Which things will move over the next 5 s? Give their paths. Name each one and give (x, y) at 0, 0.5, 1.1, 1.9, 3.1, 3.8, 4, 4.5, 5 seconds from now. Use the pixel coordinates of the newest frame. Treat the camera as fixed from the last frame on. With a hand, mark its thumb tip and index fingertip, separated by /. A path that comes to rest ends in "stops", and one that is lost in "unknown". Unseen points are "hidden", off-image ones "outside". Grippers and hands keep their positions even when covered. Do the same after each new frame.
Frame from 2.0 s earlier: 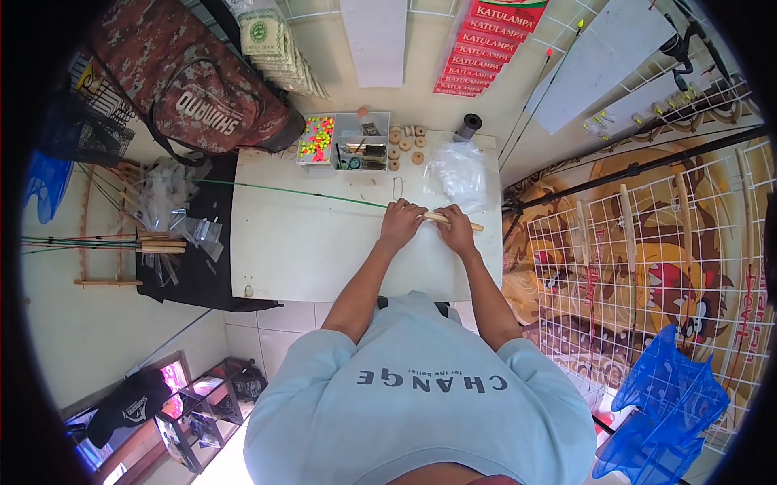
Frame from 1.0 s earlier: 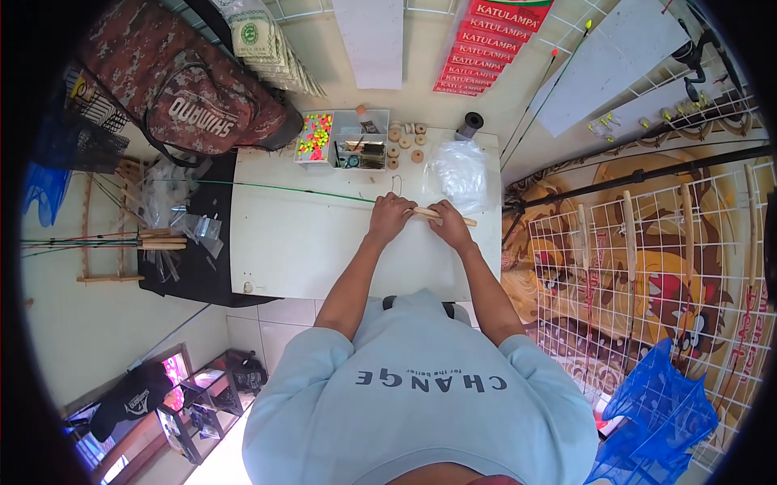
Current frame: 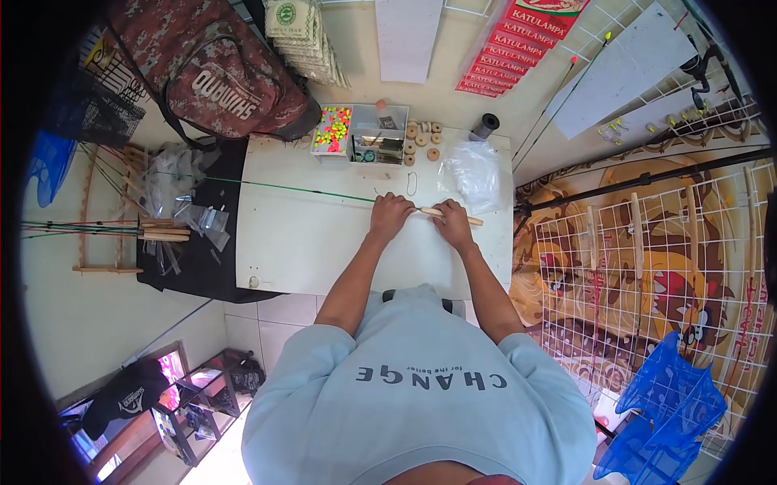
thin rubber band: (412, 183) (412, 183) (412, 183) (412, 183) (412, 183) (411, 183) (413, 183) (436, 197) (435, 207)
left hand: (413, 211)/(411, 211) (407, 209)/(407, 208) (409, 208)/(408, 208) (405, 208)/(404, 207) (403, 195)/(404, 192) (403, 192)/(402, 193) (406, 192)/(404, 191) (429, 204)/(426, 202) (425, 212)/(424, 209)
right hand: (434, 220)/(434, 209) (430, 217)/(430, 206) (433, 216)/(434, 205) (435, 220)/(433, 207) (430, 197)/(428, 192) (415, 191)/(416, 190) (417, 191)/(419, 190) (439, 205)/(441, 202) (439, 212)/(441, 210)

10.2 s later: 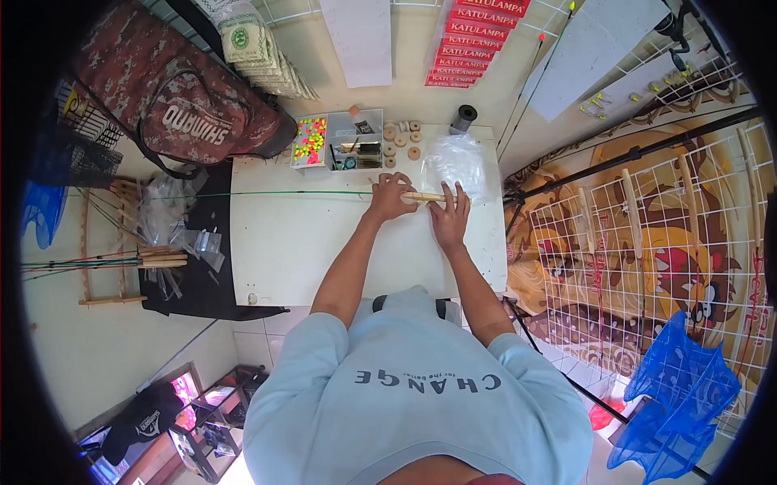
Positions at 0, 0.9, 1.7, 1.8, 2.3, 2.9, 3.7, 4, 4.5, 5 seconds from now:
green fishing rod with wooden handle and spool: (321, 192) (323, 198) (322, 206) (321, 207) (322, 210) (322, 208) (321, 207) (321, 204) (331, 190) (339, 199)
left hand: (414, 210)/(413, 196) (406, 209)/(410, 197) (408, 215)/(410, 207) (408, 214)/(410, 207) (409, 209)/(408, 204) (405, 204)/(404, 202) (394, 217)/(396, 208) (395, 216)/(396, 208) (396, 228)/(394, 224) (405, 211)/(404, 202)
right hand: (430, 208)/(430, 206) (423, 209)/(425, 199) (414, 211)/(418, 207) (415, 209)/(418, 206) (417, 206)/(419, 204) (420, 204)/(421, 201) (426, 222)/(423, 210) (429, 218)/(424, 210) (442, 217)/(437, 206) (455, 215)/(450, 204)

